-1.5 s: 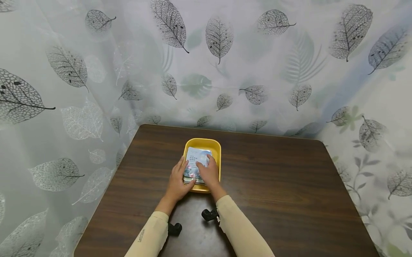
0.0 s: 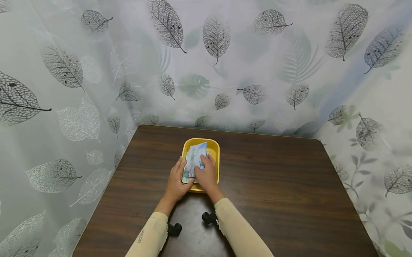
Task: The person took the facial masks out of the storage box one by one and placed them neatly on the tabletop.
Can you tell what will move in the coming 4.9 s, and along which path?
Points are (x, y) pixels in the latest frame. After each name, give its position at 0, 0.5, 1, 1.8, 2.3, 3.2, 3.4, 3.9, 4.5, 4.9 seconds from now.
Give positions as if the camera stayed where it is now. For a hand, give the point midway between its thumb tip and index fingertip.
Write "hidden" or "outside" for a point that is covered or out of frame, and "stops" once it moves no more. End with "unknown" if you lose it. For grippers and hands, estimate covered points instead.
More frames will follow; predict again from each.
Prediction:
blue floral facial mask packet: (195, 160) (202, 157) (212, 145) (240, 150) (239, 161) stops
right hand: (200, 160) (208, 155) (219, 144) (248, 149) (248, 161) (244, 163) (244, 163) (248, 157) (227, 142) (206, 151)

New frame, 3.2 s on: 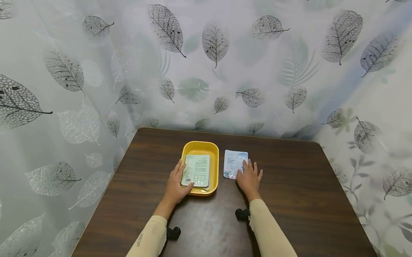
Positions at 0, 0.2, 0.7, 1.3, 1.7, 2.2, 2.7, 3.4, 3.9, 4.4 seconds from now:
pale green facial mask packet: (196, 171) (196, 171) (196, 171) (196, 171) (196, 171) (193, 169) (192, 168) (192, 169) (204, 156) (233, 143)
right hand: (243, 165) (244, 165) (247, 160) (226, 145) (205, 153) (199, 163) (197, 166) (198, 164) (209, 151) (240, 139)

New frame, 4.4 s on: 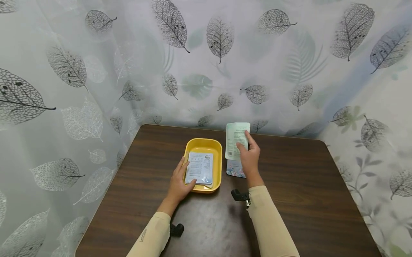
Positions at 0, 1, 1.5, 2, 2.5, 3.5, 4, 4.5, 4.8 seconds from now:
pale green facial mask packet: (238, 141) (265, 166) stops
right hand: (244, 136) (276, 164) (276, 169) (276, 169) (279, 167) (231, 140) (205, 157) (203, 160) (202, 160)

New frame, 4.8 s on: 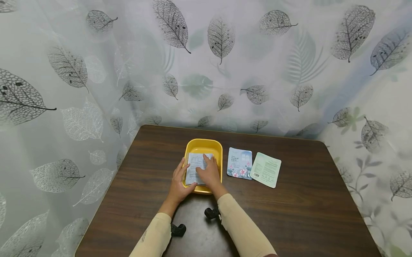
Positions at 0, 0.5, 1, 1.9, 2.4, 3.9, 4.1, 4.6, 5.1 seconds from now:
light blue facial mask packet: (199, 169) (197, 167) (198, 165) (236, 141) (276, 152) (295, 179) stops
right hand: (202, 161) (203, 159) (204, 157) (244, 135) (287, 145) (306, 179) (307, 180) (314, 173) (289, 136)

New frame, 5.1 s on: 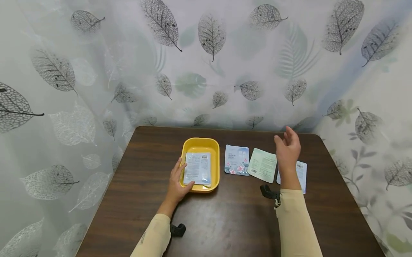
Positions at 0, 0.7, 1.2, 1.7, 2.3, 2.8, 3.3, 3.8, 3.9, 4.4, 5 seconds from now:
light blue facial mask packet: (198, 168) (198, 168) (197, 168) (194, 167) (194, 167) (193, 168) (194, 166) (204, 151) (208, 150) (229, 152) (236, 181)
right hand: (284, 131) (209, 146) (202, 158) (203, 157) (197, 161) (197, 159) (200, 156) (214, 141) (218, 138) (241, 140) (244, 168)

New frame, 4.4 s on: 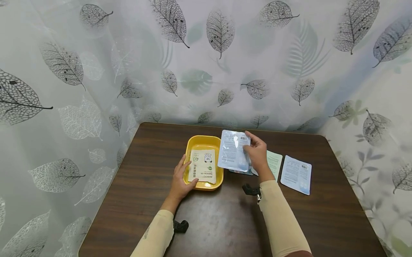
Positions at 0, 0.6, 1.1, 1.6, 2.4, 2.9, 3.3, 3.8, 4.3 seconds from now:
light blue facial mask packet: (234, 151) (240, 180) (240, 184) stops
right hand: (246, 139) (249, 167) (247, 175) (248, 175) (250, 143) (218, 138) (206, 152) (205, 156) (206, 155)

